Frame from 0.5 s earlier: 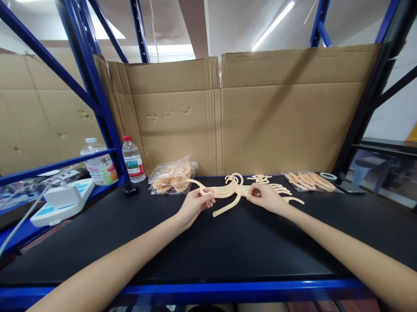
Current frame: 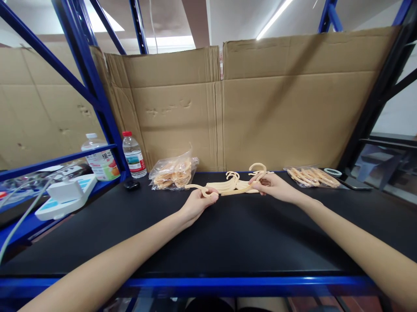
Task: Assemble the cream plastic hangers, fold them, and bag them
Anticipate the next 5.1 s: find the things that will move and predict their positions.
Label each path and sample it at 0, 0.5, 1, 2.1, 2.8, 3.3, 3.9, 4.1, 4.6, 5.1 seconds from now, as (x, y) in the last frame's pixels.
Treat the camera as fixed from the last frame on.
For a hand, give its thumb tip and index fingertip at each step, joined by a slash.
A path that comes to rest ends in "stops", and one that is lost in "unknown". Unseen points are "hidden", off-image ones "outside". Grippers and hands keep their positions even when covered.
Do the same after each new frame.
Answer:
cream plastic hanger body: (255, 181) (258, 181) (255, 184) (263, 177) (249, 197) (246, 202) (245, 203) (245, 203) (248, 202) (245, 195)
cream hanger end piece: (200, 188) (205, 187) (206, 186) (200, 186) (199, 194) (195, 203) (197, 206) (197, 206) (192, 204) (193, 198)
left hand: (222, 197)/(217, 196) (223, 198)/(218, 197) (220, 206)/(213, 200) (231, 212)/(233, 211) (236, 229)/(241, 212) (238, 231)/(238, 211) (225, 190)/(229, 181) (227, 187)/(231, 179) (211, 225)/(219, 205) (212, 215)/(215, 198)
right hand: (252, 186)/(249, 186) (254, 185)/(252, 186) (253, 188)/(248, 189) (253, 177)/(257, 169) (244, 200)/(241, 182) (247, 201)/(247, 195) (249, 188)/(246, 179) (250, 186)/(247, 177) (288, 218)/(277, 199) (279, 207)/(274, 193)

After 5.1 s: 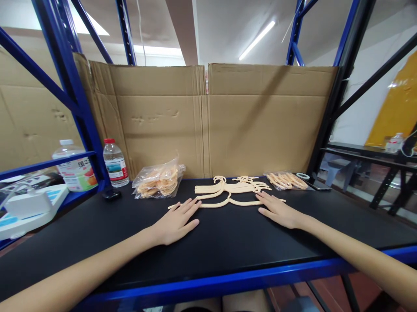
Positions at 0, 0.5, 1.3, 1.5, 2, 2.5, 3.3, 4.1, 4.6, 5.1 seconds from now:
cream plastic hanger body: (224, 190) (224, 190) (224, 190) (224, 190) (225, 191) (232, 172) (234, 184) (226, 184) (229, 185) (229, 201)
cream hanger end piece: hidden (245, 179) (222, 179) (211, 200) (176, 183) (176, 187) (188, 191) (178, 194) (182, 206) (181, 207)
left hand: (198, 222)/(202, 204) (240, 251)/(249, 239) (227, 210)/(228, 201) (217, 199)/(216, 202) (190, 184)/(187, 190) (192, 192)/(188, 193) (198, 201)/(193, 201) (194, 201)/(186, 200) (218, 246)/(221, 241) (214, 241)/(221, 231)
right hand: (259, 210)/(255, 197) (242, 179)/(243, 178) (226, 181)/(229, 182) (213, 205)/(219, 207) (240, 190)/(239, 190) (243, 183)/(244, 182) (246, 191)/(241, 191) (240, 194)/(234, 192) (243, 196)/(240, 197) (250, 210)/(244, 212)

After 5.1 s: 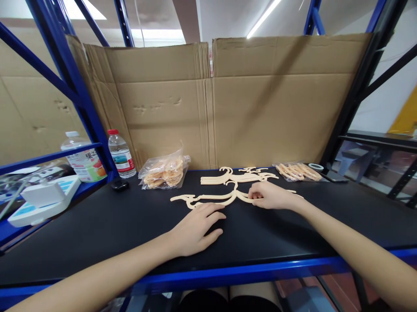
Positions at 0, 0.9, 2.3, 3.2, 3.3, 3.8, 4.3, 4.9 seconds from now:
cream plastic hanger body: (230, 179) (230, 179) (230, 179) (230, 179) (230, 179) (230, 179) (231, 180) (240, 159)
cream hanger end piece: hidden hidden hidden (252, 169) (251, 169) (230, 168) (188, 182) (178, 184)
left hand: (220, 232)/(227, 222) (219, 225)/(221, 202) (217, 224)/(221, 202) (216, 222)/(224, 209) (215, 221)/(223, 210) (227, 204)/(226, 195) (200, 184)/(199, 189) (202, 185)/(197, 186)
right hand: (258, 201)/(251, 203) (257, 196)/(253, 196) (257, 196)/(255, 197) (252, 170)/(252, 168) (251, 169)/(251, 167) (240, 170)/(240, 170) (243, 175)/(241, 176) (250, 170)/(249, 168)

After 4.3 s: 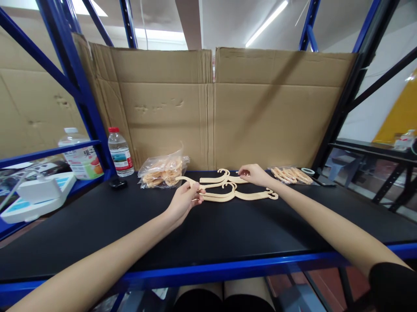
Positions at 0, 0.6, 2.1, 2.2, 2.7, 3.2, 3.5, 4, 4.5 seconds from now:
cream plastic hanger body: (229, 181) (239, 161) (241, 178) (240, 178) (234, 175) (241, 172) (239, 190) (238, 197) (237, 195)
cream hanger end piece: (190, 181) (181, 183) (190, 182) (190, 182) (184, 184) (191, 188) (197, 197) (194, 198) (192, 198)
left hand: (201, 183)/(200, 189) (203, 184)/(197, 185) (201, 195)/(194, 192) (200, 197)/(194, 192) (201, 191)/(194, 190) (210, 194)/(209, 206) (208, 197)/(208, 200) (204, 205)/(204, 206) (200, 200)/(204, 201)
right hand: (241, 176)/(238, 177) (247, 172)/(247, 170) (248, 184)/(243, 184) (247, 185)/(243, 185) (246, 185)/(240, 184) (253, 184)/(249, 183) (254, 198)/(252, 199) (254, 204)/(252, 204) (253, 201)/(247, 193)

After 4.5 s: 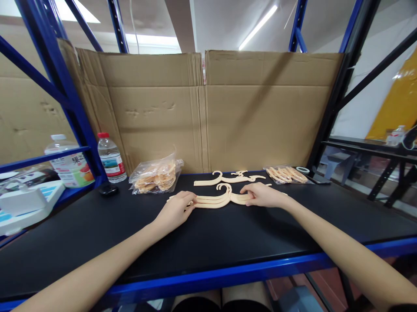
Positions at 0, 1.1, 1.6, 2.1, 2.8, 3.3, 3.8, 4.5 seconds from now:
cream plastic hanger body: (221, 179) (221, 179) (221, 179) (221, 179) (221, 179) (221, 179) (221, 179) (226, 165)
cream hanger end piece: (184, 204) (173, 207) stops
cream hanger end piece: (240, 173) (240, 173) (240, 173) (240, 173) (238, 174) (227, 165) (185, 187) (174, 186)
left hand: (193, 205)/(197, 205) (196, 205)/(203, 203) (196, 206)/(202, 205) (198, 210)/(205, 210) (199, 213)/(205, 214) (209, 207)/(211, 201) (196, 189)/(196, 193) (193, 192)/(191, 190)

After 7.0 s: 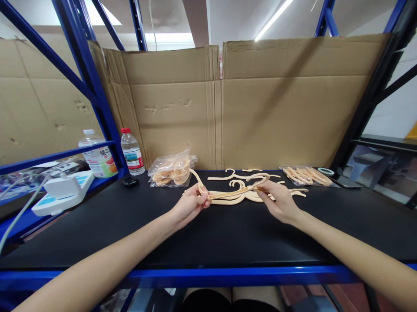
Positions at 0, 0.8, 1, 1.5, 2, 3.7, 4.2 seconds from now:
cream plastic hanger body: (252, 186) (250, 174) (244, 189) (246, 201) (244, 197) stops
cream hanger end piece: (199, 181) (198, 187) (191, 206) (192, 203) (196, 200) stops
left hand: (212, 198)/(204, 193) (229, 232)/(234, 231) (228, 231)/(236, 234) (225, 224)/(233, 221) (229, 231)/(229, 204) (227, 229)/(236, 214) (227, 228)/(237, 215)
right hand: (259, 192)/(253, 190) (258, 187)/(252, 181) (255, 197)/(247, 195) (263, 205)/(259, 205) (248, 200)/(246, 187) unknown

